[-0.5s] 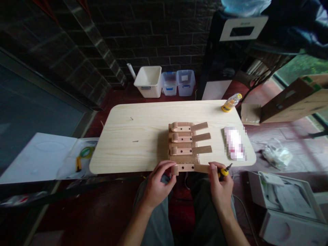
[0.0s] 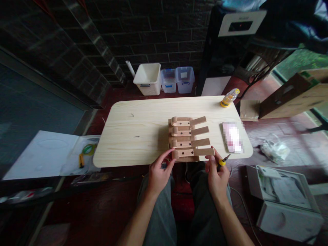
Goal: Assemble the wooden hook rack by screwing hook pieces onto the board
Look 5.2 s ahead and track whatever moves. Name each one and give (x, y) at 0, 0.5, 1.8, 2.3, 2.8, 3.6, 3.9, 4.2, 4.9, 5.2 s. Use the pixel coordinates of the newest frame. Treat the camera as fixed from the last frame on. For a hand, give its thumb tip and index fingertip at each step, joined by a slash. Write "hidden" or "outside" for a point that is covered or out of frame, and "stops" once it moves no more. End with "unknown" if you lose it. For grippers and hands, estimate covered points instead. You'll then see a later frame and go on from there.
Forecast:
wooden hook piece: (192, 152) (192, 158) (192, 157) (191, 158) stops
yellow and black screwdriver: (221, 163) (220, 160) (219, 158) (225, 161) (237, 183) (243, 200) (243, 192) (242, 187) (213, 202) (208, 201)
small dark screw: (136, 137) (136, 137) (136, 137) (136, 137) (136, 137) (136, 137) (136, 136) (136, 136) (180, 162) (188, 165)
left hand: (174, 160)/(172, 150) (174, 164)/(173, 155) (174, 164)/(172, 154) (170, 168)/(168, 155) (127, 170)/(122, 162) (120, 152)/(121, 145) (124, 148)/(128, 146) (125, 145)/(129, 145) (177, 205)/(180, 197) (186, 205)/(191, 202)
right hand: (212, 157)/(212, 147) (214, 159)/(212, 155) (211, 158)/(210, 157) (218, 162)/(217, 156) (230, 186)/(227, 172) (239, 207)/(236, 187) (238, 197)/(236, 182) (237, 192)/(236, 178) (201, 203)/(203, 198) (197, 200)/(194, 187)

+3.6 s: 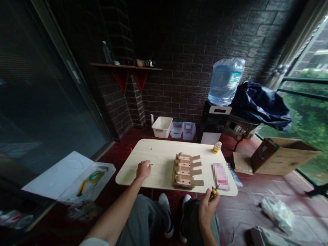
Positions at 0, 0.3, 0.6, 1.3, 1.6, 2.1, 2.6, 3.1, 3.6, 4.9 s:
yellow and black screwdriver: (214, 192) (214, 189) (215, 187) (199, 191) (197, 191) (199, 189) (190, 183) (185, 182) (183, 183) (181, 182)
small dark screw: (152, 165) (152, 164) (152, 163) (182, 182) (188, 186) hidden hidden hidden hidden hidden
left hand: (150, 165)/(151, 162) (151, 165)/(152, 164) (152, 163)/(153, 164) (182, 183)/(184, 181) (186, 186)/(188, 185) (183, 185)/(182, 179) (178, 180)/(177, 173) (177, 179)/(177, 173) stops
right hand: (210, 191)/(212, 189) (210, 188)/(213, 186) (211, 186)/(213, 185) (193, 189)/(195, 191) (191, 188)/(190, 185) (195, 186)/(194, 184) (187, 182)/(188, 178) (183, 180)/(182, 179) (181, 182)/(180, 179) (180, 182)/(178, 178)

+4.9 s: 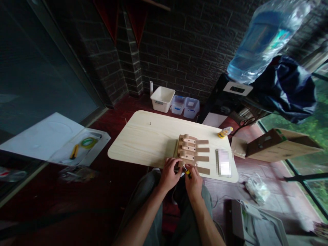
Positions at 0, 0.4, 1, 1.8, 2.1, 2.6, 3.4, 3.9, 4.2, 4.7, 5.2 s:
wooden hook piece: (194, 167) (196, 167) (198, 167) (197, 168) (199, 169) (198, 169) (197, 169) (198, 169) (199, 172) (203, 176) (204, 177)
yellow and black screwdriver: (188, 172) (189, 172) (189, 173) (188, 173) (189, 173) (189, 175) (189, 174) (197, 176) (197, 178) (208, 184) (212, 186)
left hand: (180, 167)/(183, 162) (182, 167)/(185, 162) (183, 167)/(186, 162) (183, 167)/(186, 163) (184, 169)/(187, 164) (184, 169)/(186, 165) (184, 167)/(186, 163) (185, 169)/(185, 164) (187, 171)/(185, 164) (190, 180)/(191, 174) (195, 177)/(193, 169)
right hand: (187, 172)/(184, 166) (188, 172)/(185, 166) (189, 173)/(186, 167) (189, 173)/(186, 168) (190, 175)/(186, 169) (191, 177)/(187, 170) (189, 174)/(186, 168) (194, 175)/(193, 168) (194, 176)/(193, 170) (206, 181)/(202, 180) (210, 183)/(205, 181)

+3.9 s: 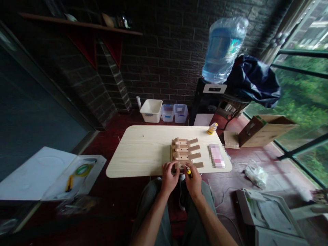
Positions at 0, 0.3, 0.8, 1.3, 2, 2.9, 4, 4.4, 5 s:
wooden hook piece: (189, 165) (189, 167) (192, 169) (194, 170) (193, 170) (178, 167) (176, 166) (176, 167) (177, 169)
yellow and black screwdriver: (189, 172) (189, 173) (198, 175) (201, 175) (211, 168) hidden (176, 159) (176, 158) (178, 154)
left hand: (178, 168)/(178, 163) (180, 169)/(177, 163) (184, 176)/(183, 170) (188, 172)/(185, 166) (184, 171)/(182, 164) (174, 161)/(175, 157) (172, 163)/(171, 158) stops
right hand: (186, 171)/(185, 165) (187, 172)/(185, 167) (196, 172)/(194, 173) (199, 173)/(196, 173) (207, 164)/(199, 167) unknown

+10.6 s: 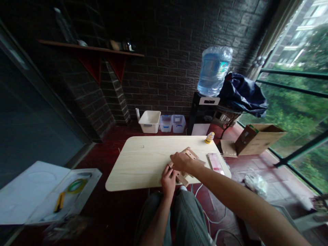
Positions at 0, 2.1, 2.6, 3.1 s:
right hand: (174, 165)/(174, 161) (172, 164)/(172, 165) (172, 166)/(172, 168) (173, 165)/(173, 165)

